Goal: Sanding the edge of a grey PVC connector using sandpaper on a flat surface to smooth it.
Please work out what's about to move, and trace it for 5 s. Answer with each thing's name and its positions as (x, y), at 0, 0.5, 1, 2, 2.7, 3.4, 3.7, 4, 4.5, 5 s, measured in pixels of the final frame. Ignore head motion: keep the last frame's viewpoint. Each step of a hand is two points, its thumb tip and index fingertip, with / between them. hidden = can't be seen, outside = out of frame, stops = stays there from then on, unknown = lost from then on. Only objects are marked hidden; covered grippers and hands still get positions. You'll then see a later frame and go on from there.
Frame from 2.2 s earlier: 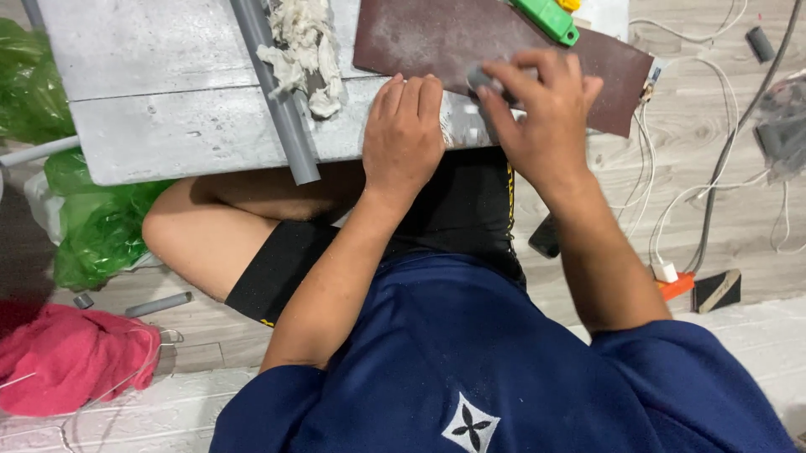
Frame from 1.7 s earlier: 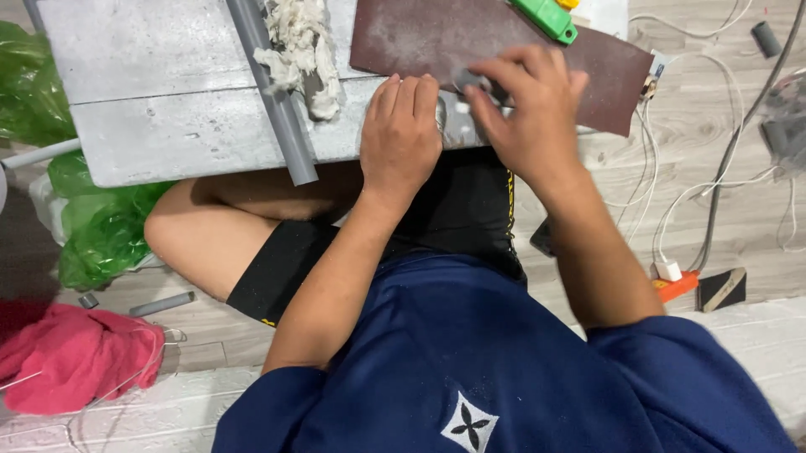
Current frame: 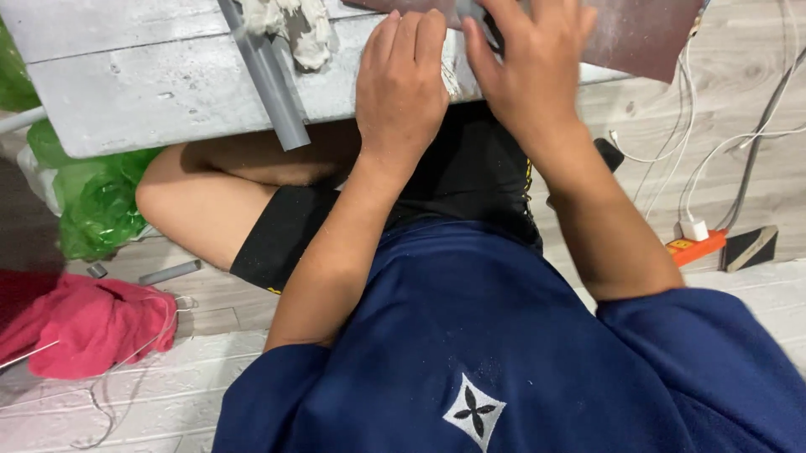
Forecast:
short grey angle-cut PVC connector: (482, 19) (476, 23) (489, 23) (502, 38) (497, 8) (510, 29) outside (510, 39) (503, 17) outside
left hand: (414, 37)/(439, 29) (406, 48)/(438, 34) (413, 47)/(442, 17) (433, 24)/(437, 43) stops
right hand: (472, 21)/(484, 7) (471, 37)/(481, 12) (481, 33)/(501, 31) (483, 37)/(503, 26) (477, 21)/(493, 12) (488, 33)/(502, 20) (469, 1)/outside (484, 34)/(497, 22) (479, 19)/(490, 4) (473, 8)/outside

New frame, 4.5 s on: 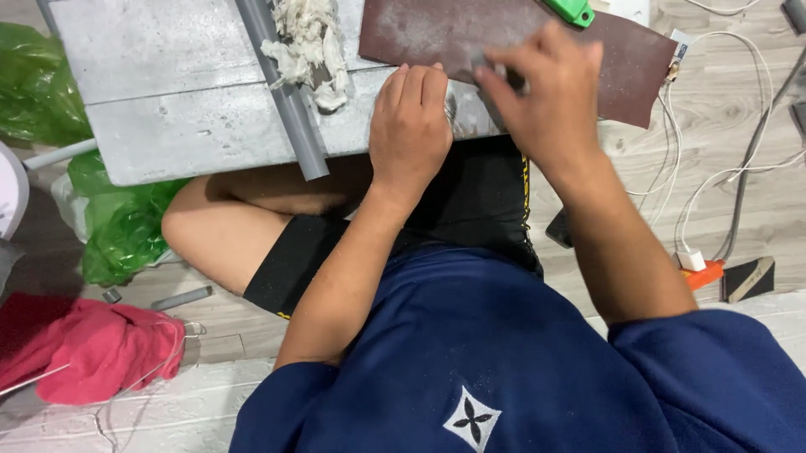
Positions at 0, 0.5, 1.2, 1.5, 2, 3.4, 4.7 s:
short grey angle-cut PVC connector: (499, 70) (490, 53) (504, 102) (476, 64) (474, 59) (520, 87) (496, 57)
right hand: (478, 72)/(487, 60) (473, 64)/(481, 56) (487, 104)/(492, 92) (465, 64)/(473, 54) (462, 64)/(467, 50) (498, 104)/(518, 59) (489, 65)/(498, 40)

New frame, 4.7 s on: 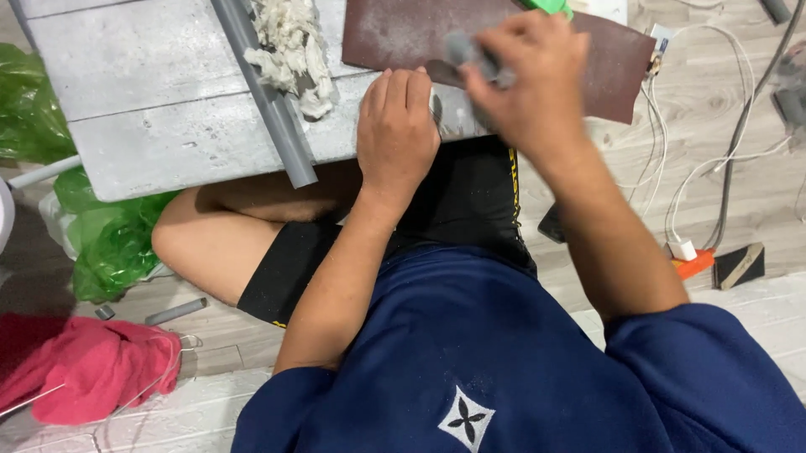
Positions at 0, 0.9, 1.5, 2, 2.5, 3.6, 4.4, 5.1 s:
short grey angle-cut PVC connector: (475, 57) (483, 79) (501, 74) (474, 62) (447, 72) (502, 83) (470, 85) (455, 63)
right hand: (469, 66)/(476, 40) (481, 85)/(485, 59) (490, 84)/(500, 58) (466, 73)/(475, 47) (450, 80)/(454, 51) (488, 93)/(493, 67) (463, 96)/(468, 69) (457, 78)/(463, 49)

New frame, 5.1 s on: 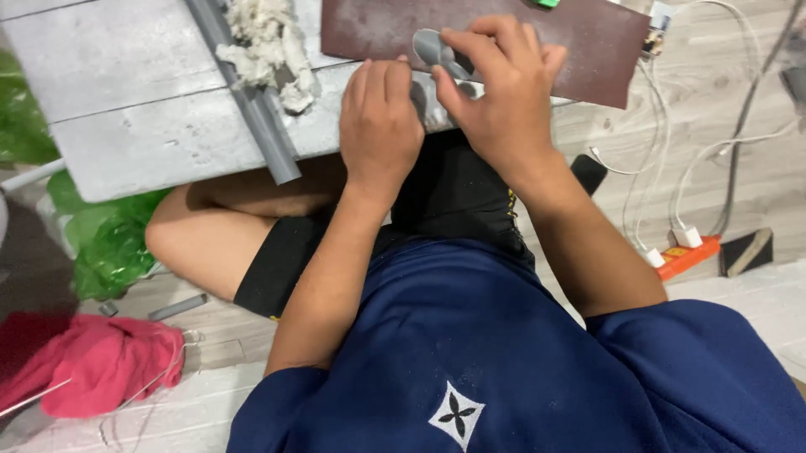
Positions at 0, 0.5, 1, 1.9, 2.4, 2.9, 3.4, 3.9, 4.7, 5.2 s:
short grey angle-cut PVC connector: (441, 54) (448, 61) (512, 78) (502, 134) (501, 134) (484, 109) (474, 110) (482, 105) (491, 68) (535, 24)
left hand: (392, 80)/(406, 74) (395, 72)/(405, 77) (400, 68)/(405, 81) (398, 66)/(405, 78) (398, 66)/(406, 77) (454, 103)/(410, 75) (475, 112)/(415, 76) (424, 82)/(410, 70) stops
right hand: (444, 69)/(448, 40) (452, 68)/(457, 43) (524, 80)/(515, 54) (513, 124)/(510, 145) (514, 125)/(508, 144) (501, 100)/(484, 115) (490, 111)/(467, 120) (499, 96)/(483, 86) (514, 79)/(467, 73) (512, 42)/(533, 12)

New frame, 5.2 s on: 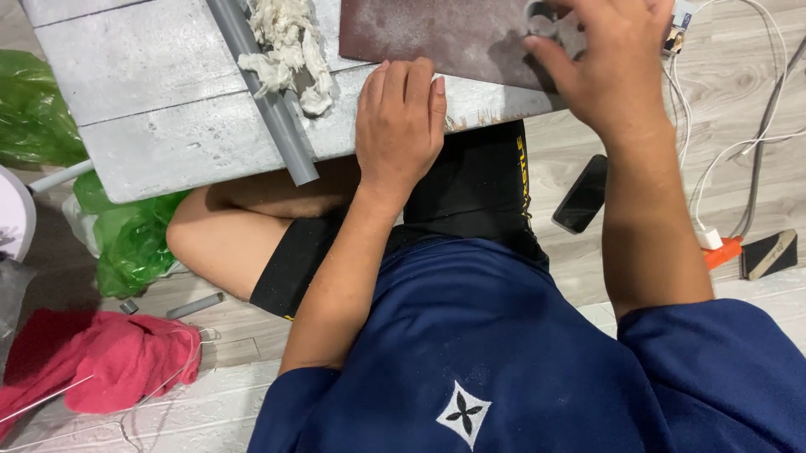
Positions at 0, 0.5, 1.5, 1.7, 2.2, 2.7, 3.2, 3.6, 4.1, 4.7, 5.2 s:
short grey angle-cut PVC connector: (552, 24) (568, 52) (568, 49) (603, 26) (599, 27) (594, 27) (590, 27) (566, 44) (634, 7) (506, 108) (500, 123)
left hand: (436, 80)/(428, 73) (428, 75)/(426, 69) (421, 76)/(424, 73) stops
right hand: (528, 43)/(550, 11) (556, 64)/(565, 37) (567, 60)/(573, 29) (587, 39)/(604, 19) unknown

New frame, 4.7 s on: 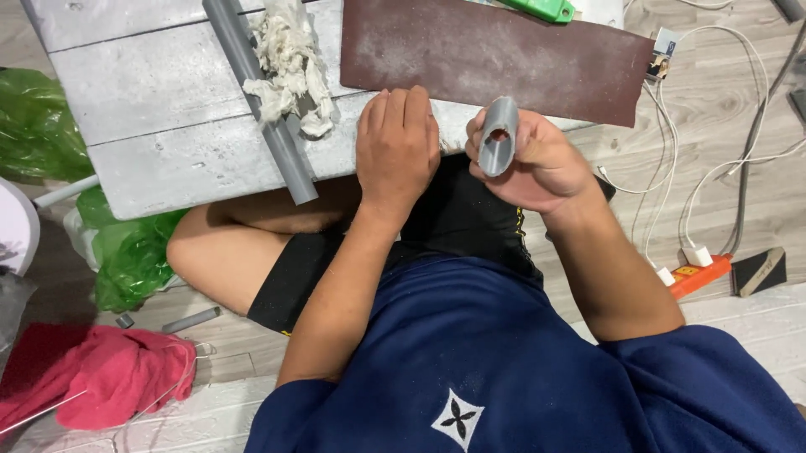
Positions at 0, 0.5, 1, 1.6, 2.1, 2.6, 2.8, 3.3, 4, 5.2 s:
short grey angle-cut PVC connector: (497, 136) (493, 149) (490, 26) (432, 2) stops
left hand: (415, 108)/(422, 104) (416, 107)/(421, 103) (417, 111)/(423, 108) (421, 107)/(424, 103) (434, 149)/(429, 150) (151, 98)/(155, 97) (141, 99)/(151, 101) (96, 113)/(118, 115) (88, 60)/(105, 68) (70, 64)/(103, 73)
right hand: (515, 140)/(479, 127) (516, 153)/(482, 148) (479, 41)/(490, 8) (482, 127)/(486, 119) (483, 79)/(485, 69) (468, 85)/(471, 78) (469, 84)/(471, 79) (468, 86)/(469, 84) (462, 88)/(466, 84) (457, 92)/(462, 92)

